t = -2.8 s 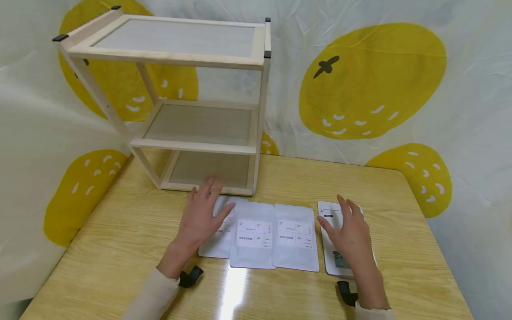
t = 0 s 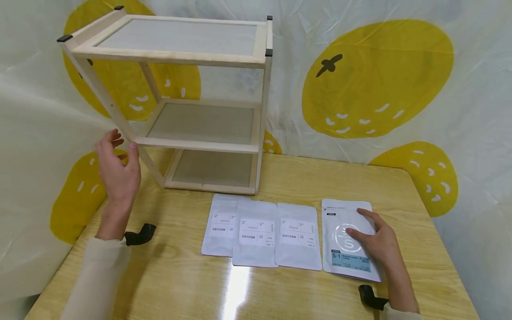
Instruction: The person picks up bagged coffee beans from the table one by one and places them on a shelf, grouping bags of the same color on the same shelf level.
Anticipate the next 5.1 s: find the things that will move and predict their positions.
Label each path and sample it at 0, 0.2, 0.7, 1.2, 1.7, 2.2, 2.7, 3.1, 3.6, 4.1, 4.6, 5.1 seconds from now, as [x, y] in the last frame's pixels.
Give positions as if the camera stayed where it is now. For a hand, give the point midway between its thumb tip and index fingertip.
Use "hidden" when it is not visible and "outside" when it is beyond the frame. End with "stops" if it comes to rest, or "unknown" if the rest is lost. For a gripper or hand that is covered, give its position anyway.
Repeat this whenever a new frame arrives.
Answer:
white coffee bag with S logo and teal label: [350, 238] [350, 239] [350, 237] [352, 232] [347, 226] [328, 226] [307, 226] [295, 227] [284, 227] [277, 229] [267, 225] [262, 223]
left hand: [129, 135] [133, 134] [136, 135] [140, 133] [143, 135] [145, 133] [147, 136] stops
right hand: [360, 222] [360, 221] [361, 219] [366, 213] [362, 207] [340, 206] [317, 207] [305, 207] [293, 209] [286, 210] [278, 213] [274, 210]

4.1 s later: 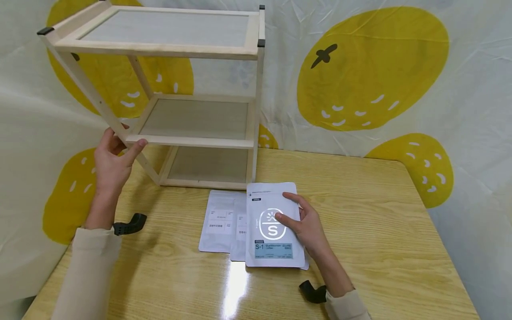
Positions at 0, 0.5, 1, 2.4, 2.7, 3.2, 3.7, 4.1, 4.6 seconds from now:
white coffee bag with S logo and teal label: [274, 224] [264, 220] [259, 219] [234, 217] [230, 216] [221, 213] [216, 207] [216, 201] [215, 194]
right hand: [283, 205] [275, 208] [270, 205] [243, 208] [239, 207] [230, 206] [226, 202] [225, 196] [225, 188]

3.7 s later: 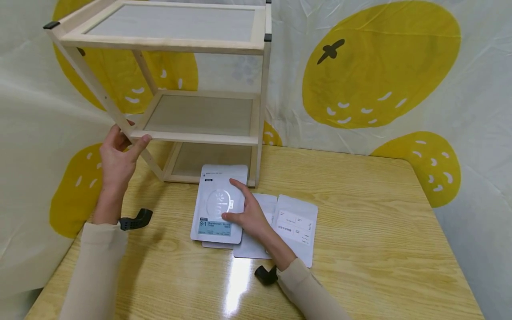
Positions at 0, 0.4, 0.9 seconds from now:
white coffee bag with S logo and teal label: [220, 203] [219, 197] [219, 190]
right hand: [230, 198] [229, 192] [229, 184]

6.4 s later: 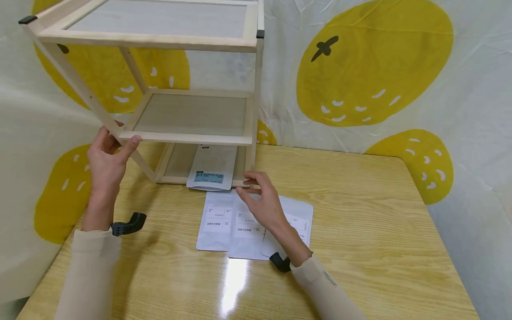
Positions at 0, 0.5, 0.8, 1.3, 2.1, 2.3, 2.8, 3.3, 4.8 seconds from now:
pale lavender coffee bag with white label: [294, 226] [294, 226] [294, 226] [294, 226] [294, 226] [289, 225] [286, 227] [280, 227] [281, 220]
right hand: [243, 183] [260, 187] [272, 191] [285, 201] [304, 209] [306, 215] [301, 221] [298, 219] [285, 219]

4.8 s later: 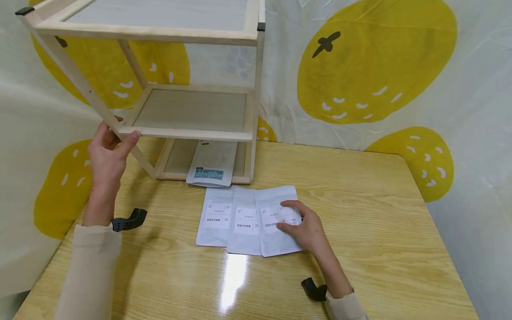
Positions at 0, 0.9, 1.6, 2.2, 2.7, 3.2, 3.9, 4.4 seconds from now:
pale lavender coffee bag with white label: [280, 220] [282, 199] [277, 187] [266, 180] [253, 172] [231, 162] [212, 143] [203, 125]
right hand: [284, 216] [286, 199] [282, 191] [270, 182] [256, 175] [233, 166] [215, 145] [207, 126]

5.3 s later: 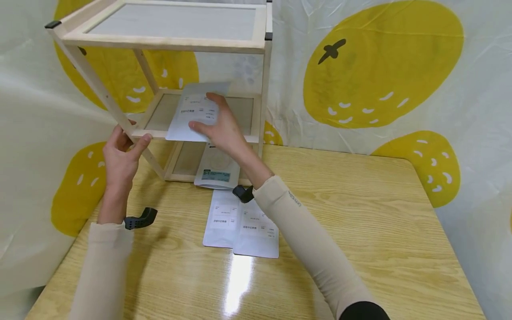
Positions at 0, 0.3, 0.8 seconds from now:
pale lavender coffee bag with white label: [198, 109] [196, 107] [187, 105]
right hand: [203, 107] [201, 105] [192, 103]

